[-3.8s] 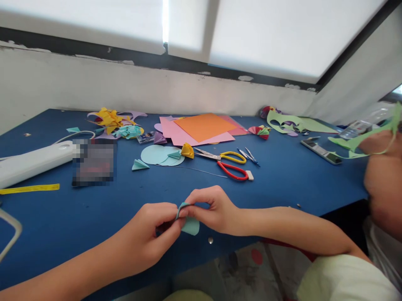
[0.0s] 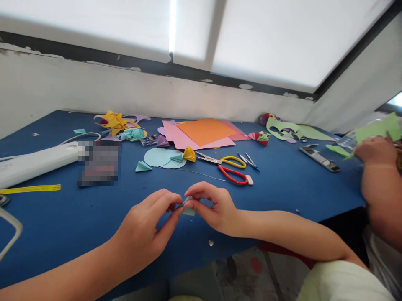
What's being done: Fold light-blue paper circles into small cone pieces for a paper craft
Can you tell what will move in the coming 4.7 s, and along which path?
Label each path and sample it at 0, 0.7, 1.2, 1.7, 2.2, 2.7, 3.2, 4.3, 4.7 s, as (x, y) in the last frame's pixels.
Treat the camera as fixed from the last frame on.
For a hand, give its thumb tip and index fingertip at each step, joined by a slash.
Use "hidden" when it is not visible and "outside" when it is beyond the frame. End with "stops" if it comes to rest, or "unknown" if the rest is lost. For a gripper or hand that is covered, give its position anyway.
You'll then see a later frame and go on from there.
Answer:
light-blue folded paper circle: (188, 207) (185, 203) (187, 199) (186, 202) (178, 202) (181, 205) (177, 203) (180, 196) (182, 199)
left hand: (177, 210)/(183, 206) (175, 206)/(184, 206) (172, 205)/(182, 205) (177, 201)/(180, 202) (179, 194)/(175, 196) (180, 202)/(180, 215) (182, 197)/(184, 215) (178, 206)/(184, 192) (175, 207)/(180, 192)
right hand: (189, 206)/(187, 198) (192, 204)/(184, 195) (189, 206)/(181, 187) (189, 205)/(181, 195) (183, 197)/(182, 199) (187, 195)/(186, 198) (194, 207)/(181, 200) (190, 200)/(188, 198) (189, 201)/(186, 194)

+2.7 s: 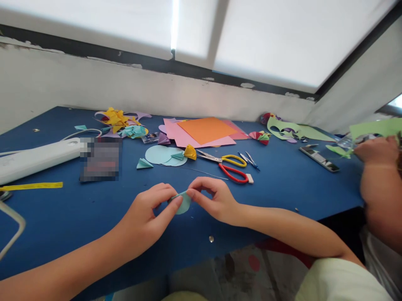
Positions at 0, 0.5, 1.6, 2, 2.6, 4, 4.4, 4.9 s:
light-blue folded paper circle: (183, 202) (179, 200) (182, 193) (183, 196) (183, 202) (185, 222) (187, 210) (187, 211)
left hand: (181, 199)/(182, 212) (184, 194)/(186, 212) (179, 203)/(186, 189) (177, 204)/(182, 189) (182, 199)/(186, 193) (174, 213)/(191, 212) (182, 216)/(194, 214) (180, 214)/(191, 215)
right hand: (189, 192)/(188, 195) (195, 204)/(182, 197) (191, 197)/(189, 195) (190, 198)/(187, 191) (193, 203)/(187, 193) (198, 214)/(189, 218) (196, 214)/(193, 214) (191, 209)/(191, 198)

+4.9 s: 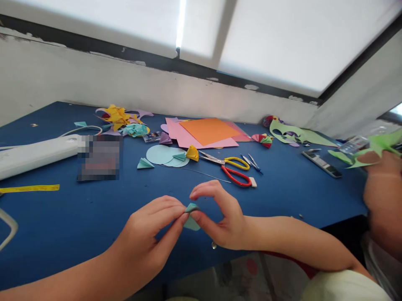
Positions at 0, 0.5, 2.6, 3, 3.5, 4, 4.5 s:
light-blue folded paper circle: (192, 216) (195, 229) (193, 201) (207, 214) (203, 210) (195, 198) (194, 197)
left hand: (184, 219)/(196, 221) (187, 223)/(181, 238) (181, 201)/(174, 221) (195, 227)/(188, 248) (198, 220)/(189, 245) (190, 208)/(182, 229) (182, 200)/(175, 221)
right hand: (196, 214)/(196, 202) (196, 215)/(196, 219) (194, 223)/(199, 217) (187, 231)/(190, 241) (202, 200)/(215, 222) (203, 209)/(208, 223) (191, 215)/(199, 236)

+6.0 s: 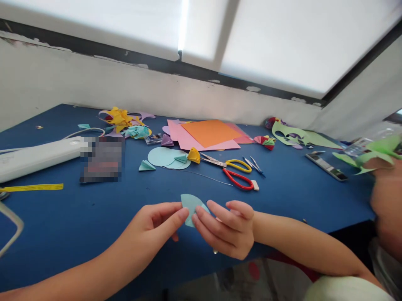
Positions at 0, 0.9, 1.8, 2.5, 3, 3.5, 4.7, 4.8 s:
light-blue folded paper circle: (193, 208) (191, 212) (191, 217) (191, 212) (188, 214) (186, 219) (191, 223) (189, 216)
left hand: (192, 214)/(194, 227) (187, 222)/(192, 238) (182, 224)/(182, 240) (187, 227)/(179, 242) (187, 222)/(176, 240) (182, 231)/(169, 244) (183, 236)/(193, 239) (182, 225)/(190, 229)
right hand: (201, 230)/(192, 232) (190, 217)/(192, 208) (188, 230)/(193, 238) (186, 221)/(187, 231) (190, 216)/(194, 228) (191, 224)/(189, 223) (198, 214)/(192, 224) (200, 210)/(193, 216)

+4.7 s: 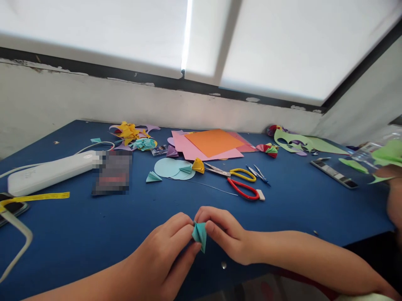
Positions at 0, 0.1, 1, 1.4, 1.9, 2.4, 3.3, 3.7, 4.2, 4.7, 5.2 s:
light-blue folded paper circle: (200, 235) (198, 228) (194, 232) (195, 219) (196, 224) (188, 215) (188, 215) (185, 209) (188, 214) stops
left hand: (193, 248)/(203, 252) (192, 237)/(199, 241) (186, 219)/(182, 212) (191, 244)/(201, 240) (199, 239)/(211, 234) (203, 229)/(202, 212) (198, 225)/(202, 220) (195, 216)/(199, 212) (199, 223)/(204, 219) stops
right hand: (207, 225)/(201, 235) (208, 221)/(202, 228) (204, 238)/(198, 229) (204, 235)/(199, 224) (203, 244)/(197, 231) (200, 228)/(190, 219) (201, 222)/(194, 217) (200, 230)/(195, 223) (198, 239)/(194, 228) (202, 245)/(194, 232) (203, 246)/(194, 230)

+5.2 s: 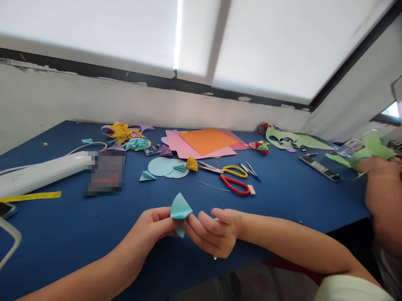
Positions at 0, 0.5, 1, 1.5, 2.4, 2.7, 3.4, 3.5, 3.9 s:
light-blue folded paper circle: (180, 210) (181, 214) (187, 215) (190, 222) (187, 218) (178, 183) stops
left hand: (189, 217)/(195, 214) (181, 219)/(188, 213) (186, 230)/(185, 234) (183, 240)/(181, 250) (182, 238)/(184, 240) (176, 195)/(182, 193) (173, 197)/(179, 195) (171, 195)/(173, 197) (169, 194)/(169, 195)
right hand: (194, 239)/(185, 225) (189, 233)/(194, 221) (197, 223)/(197, 220) (195, 233)/(199, 231) (193, 233)/(197, 230) (181, 195)/(187, 198) (180, 195)/(186, 197) (182, 193)/(186, 195) (183, 191)/(183, 192)

